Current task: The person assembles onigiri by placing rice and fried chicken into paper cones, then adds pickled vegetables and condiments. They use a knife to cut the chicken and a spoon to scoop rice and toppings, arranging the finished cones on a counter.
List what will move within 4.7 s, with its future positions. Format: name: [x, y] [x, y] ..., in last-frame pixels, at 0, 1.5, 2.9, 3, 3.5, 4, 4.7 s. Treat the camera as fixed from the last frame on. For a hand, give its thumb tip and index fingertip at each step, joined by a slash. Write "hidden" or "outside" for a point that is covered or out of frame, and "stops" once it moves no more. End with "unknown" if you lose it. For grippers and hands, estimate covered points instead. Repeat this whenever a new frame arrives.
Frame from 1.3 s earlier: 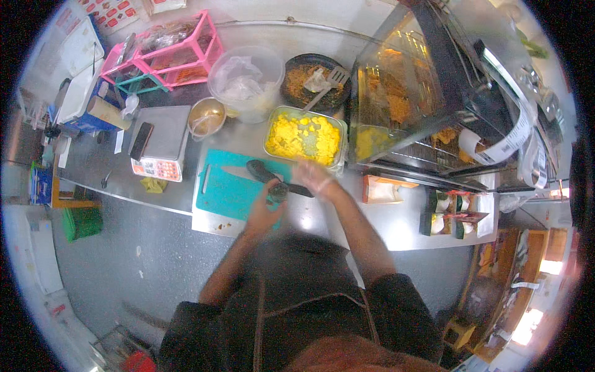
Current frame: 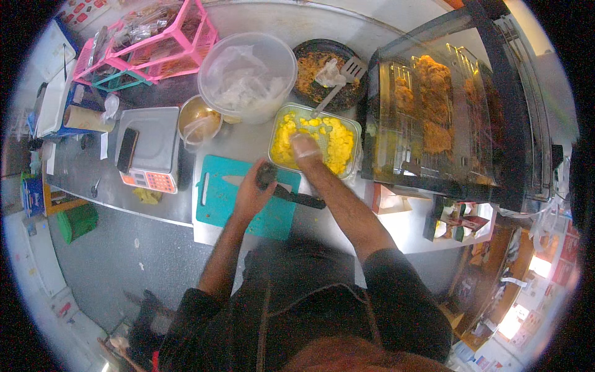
small dark portion cup: [267, 174] [299, 153] [453, 208] [445, 205] [436, 203] [456, 210] [341, 212]
left hand: [274, 184]/[262, 160] [306, 163]/[299, 141] [430, 209]/[437, 206] [429, 209]/[434, 206] [422, 215]/[428, 207] [425, 216]/[430, 205] [353, 225]/[340, 201]
right hand: [293, 145]/[295, 144] [314, 138]/[313, 139] [449, 218]/[451, 202] [444, 215]/[445, 200] [435, 214]/[438, 203] [450, 220]/[456, 202] [358, 228]/[345, 191]

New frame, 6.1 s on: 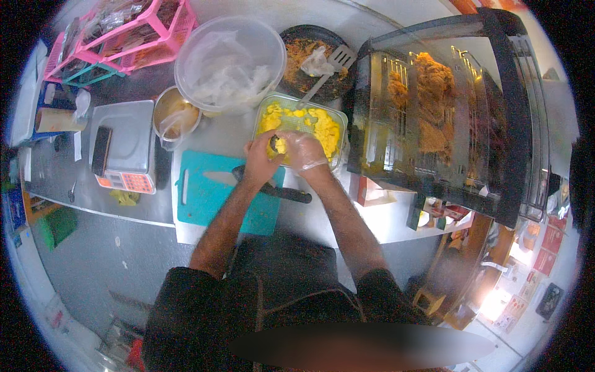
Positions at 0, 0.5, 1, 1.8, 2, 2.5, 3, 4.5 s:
small dark portion cup: [277, 146] [280, 146] [295, 160] [444, 223] [447, 217] [445, 220] [449, 234] [245, 192]
left hand: [281, 155]/[275, 132] [288, 156]/[282, 133] [302, 173]/[297, 145] [367, 234]/[364, 210] [378, 232]/[382, 212] [370, 232]/[374, 215] [357, 235]/[365, 220] [252, 203]/[239, 180]
right hand: [285, 144]/[281, 133] [281, 148]/[285, 144] [317, 148]/[293, 140] [449, 223]/[449, 216] [450, 216]/[451, 212] [448, 221]/[452, 218] [445, 230]/[456, 228] [286, 132]/[275, 127]

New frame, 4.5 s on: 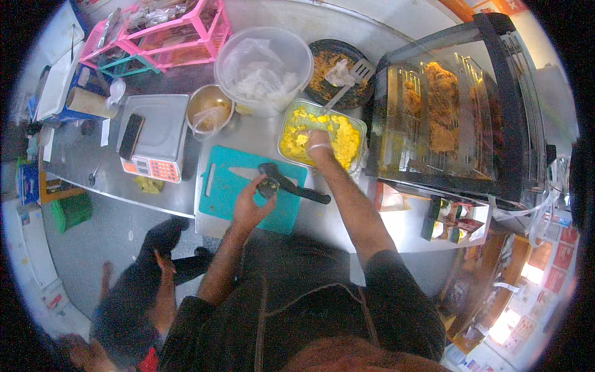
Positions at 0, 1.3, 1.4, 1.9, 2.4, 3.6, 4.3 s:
small dark portion cup: [268, 188] [300, 149] [300, 149] [291, 151] [282, 157] [346, 188] [484, 231]
left hand: [273, 199]/[264, 175] [303, 160]/[294, 138] [304, 159]/[295, 137] [294, 160]/[284, 139] [284, 165]/[273, 146] [334, 195]/[327, 163] [451, 222]/[454, 211]
right hand: [309, 139]/[299, 134] [305, 150]/[302, 135] [307, 150]/[303, 140] [308, 145]/[312, 141] [301, 146]/[299, 145] [343, 166]/[327, 165] [482, 226]/[480, 219]

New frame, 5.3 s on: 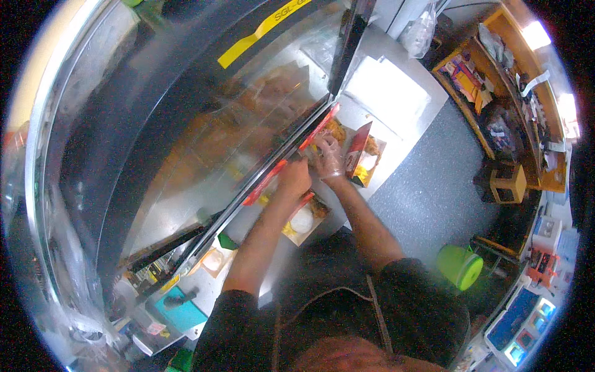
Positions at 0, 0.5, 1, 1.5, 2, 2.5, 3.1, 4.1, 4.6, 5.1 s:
small dark portion cup: [318, 149] [330, 147] [294, 207] [189, 279] [159, 261] [159, 261] [159, 261] hidden hidden hidden
left hand: [304, 173]/[304, 163] [310, 174]/[310, 166] [297, 234]/[272, 210] [190, 290]/[176, 289] [242, 325]/[230, 316] [225, 299]/[219, 294] [169, 283]/[165, 278] [310, 289]/[317, 275] [358, 206]/[338, 189] [349, 167]/[333, 159]
right hand: [315, 151]/[316, 138] [325, 148]/[325, 139] [285, 216]/[280, 203] [248, 283]/[237, 275] [228, 289]/[225, 282] [221, 310]/[215, 302] [288, 281]/[286, 267] [373, 274]/[370, 272] [404, 240]/[404, 233] [394, 164]/[390, 155]

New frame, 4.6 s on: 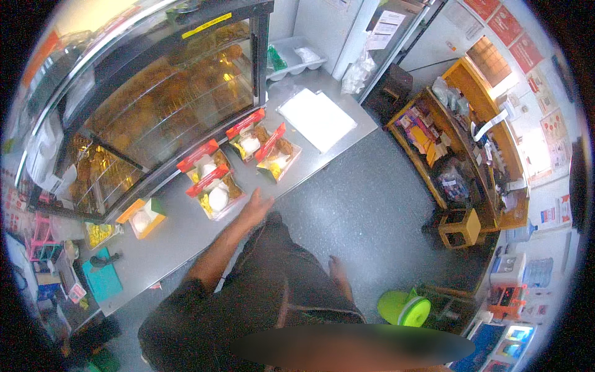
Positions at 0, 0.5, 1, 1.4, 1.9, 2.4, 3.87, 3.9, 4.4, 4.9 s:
red cardboard meal box: [278, 158] [280, 155] [278, 151] [280, 149] [281, 143] [280, 147] [289, 160] [289, 160] [287, 158] [285, 155]
left hand: [270, 200]/[259, 187] [272, 172]/[262, 165] [269, 172]/[248, 171] [266, 156]/[251, 163] [267, 158]/[255, 156] [261, 168]/[255, 167] [274, 176]/[265, 181] [275, 177]/[264, 182] [277, 176]/[263, 169] [284, 163]/[272, 155]
right hand: [328, 262]/[330, 257] [311, 171]/[309, 164] [293, 154]/[292, 151] [295, 155]/[294, 152] [274, 142]/[277, 126] [290, 133]/[281, 127] [299, 150]/[297, 147] [299, 151]/[297, 146] [301, 160]/[289, 146] [286, 159]/[280, 145]

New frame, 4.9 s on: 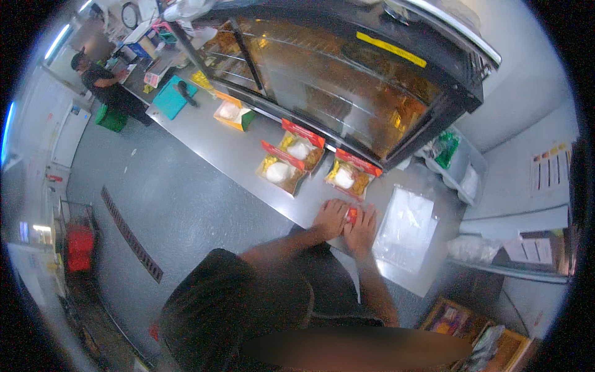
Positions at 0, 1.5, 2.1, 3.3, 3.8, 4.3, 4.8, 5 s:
red cardboard meal box: [351, 177] [351, 177] [351, 177] [351, 225] [356, 218] [349, 222] [352, 227] [354, 227]
left hand: [345, 219]/[348, 204] [340, 209]/[339, 208] [332, 175]/[330, 165] [326, 217]/[328, 194] [345, 204]/[339, 181] [326, 203]/[323, 199] [334, 206]/[337, 208] [333, 209]/[339, 210]
right hand: [348, 220]/[361, 207] [358, 224]/[364, 217] [363, 196]/[372, 184] [363, 241]/[379, 225] [368, 218]/[396, 212] [371, 240]/[376, 222] [368, 244]/[379, 234] [358, 250]/[357, 237]

